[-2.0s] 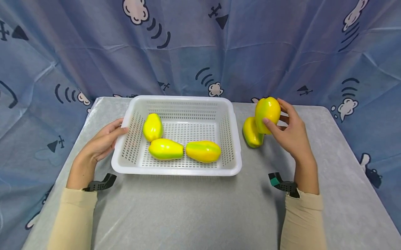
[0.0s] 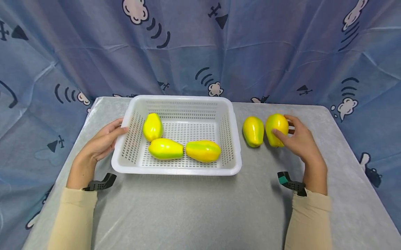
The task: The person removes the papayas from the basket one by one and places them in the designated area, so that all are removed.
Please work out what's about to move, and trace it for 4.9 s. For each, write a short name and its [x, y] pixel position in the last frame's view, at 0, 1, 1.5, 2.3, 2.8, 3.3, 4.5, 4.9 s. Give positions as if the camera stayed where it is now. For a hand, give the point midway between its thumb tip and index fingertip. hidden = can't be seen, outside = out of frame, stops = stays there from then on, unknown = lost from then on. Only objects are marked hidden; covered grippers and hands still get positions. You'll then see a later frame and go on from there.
right hand: [285, 122] [283, 126] [285, 123] [289, 119] [286, 117] [280, 116] [267, 115] [259, 116]

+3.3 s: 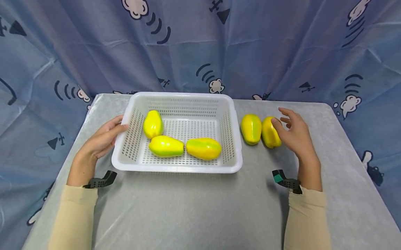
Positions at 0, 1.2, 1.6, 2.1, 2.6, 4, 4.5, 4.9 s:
right hand: [282, 114] [268, 112] [261, 113] [260, 112] [257, 112] [208, 122] [201, 141] [203, 148]

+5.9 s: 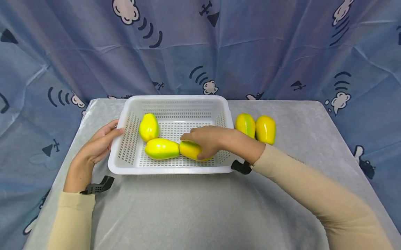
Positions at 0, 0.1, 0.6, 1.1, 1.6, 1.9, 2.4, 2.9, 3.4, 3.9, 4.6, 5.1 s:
yellow-green papaya: [196, 150] [196, 150] [192, 144] [194, 141] [198, 132] [202, 129] [213, 123] [221, 120] [234, 115] [241, 114] [243, 115] [245, 113]
right hand: [196, 149] [196, 149] [194, 144] [197, 139] [204, 129] [209, 126] [221, 121] [230, 118] [242, 113] [249, 111] stops

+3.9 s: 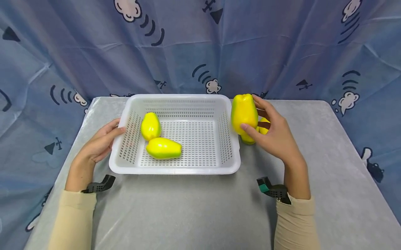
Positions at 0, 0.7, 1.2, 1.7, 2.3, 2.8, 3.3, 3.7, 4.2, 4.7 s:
yellow-green papaya: [244, 115] [246, 115] [249, 112] [261, 111] [273, 112] [284, 117] [291, 121] [295, 127] [293, 133] [293, 137]
right hand: [253, 111] [253, 111] [255, 109] [268, 109] [280, 109] [292, 111] [299, 115] [302, 121] [299, 127] [298, 129]

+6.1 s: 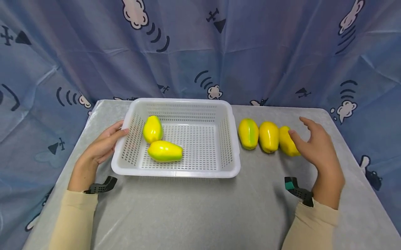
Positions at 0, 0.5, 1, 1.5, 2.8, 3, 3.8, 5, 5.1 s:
right hand: [301, 123] [276, 109] [259, 104] [232, 107] [182, 135] [178, 139] [173, 154] [169, 156] [168, 156]

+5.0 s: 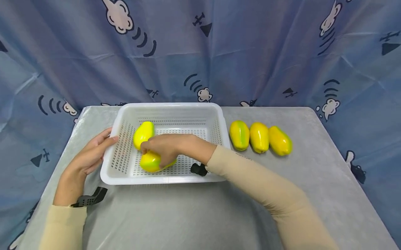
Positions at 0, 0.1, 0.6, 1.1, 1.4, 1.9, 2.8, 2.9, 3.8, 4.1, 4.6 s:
yellow-green papaya: [156, 161] [156, 160] [155, 160] [152, 155] [153, 150] [158, 147] [180, 138] [184, 136] [207, 125] [209, 125] [221, 131]
right hand: [160, 161] [158, 161] [156, 160] [154, 155] [156, 149] [161, 146] [188, 135] [192, 133] [216, 121] [219, 121] [230, 128]

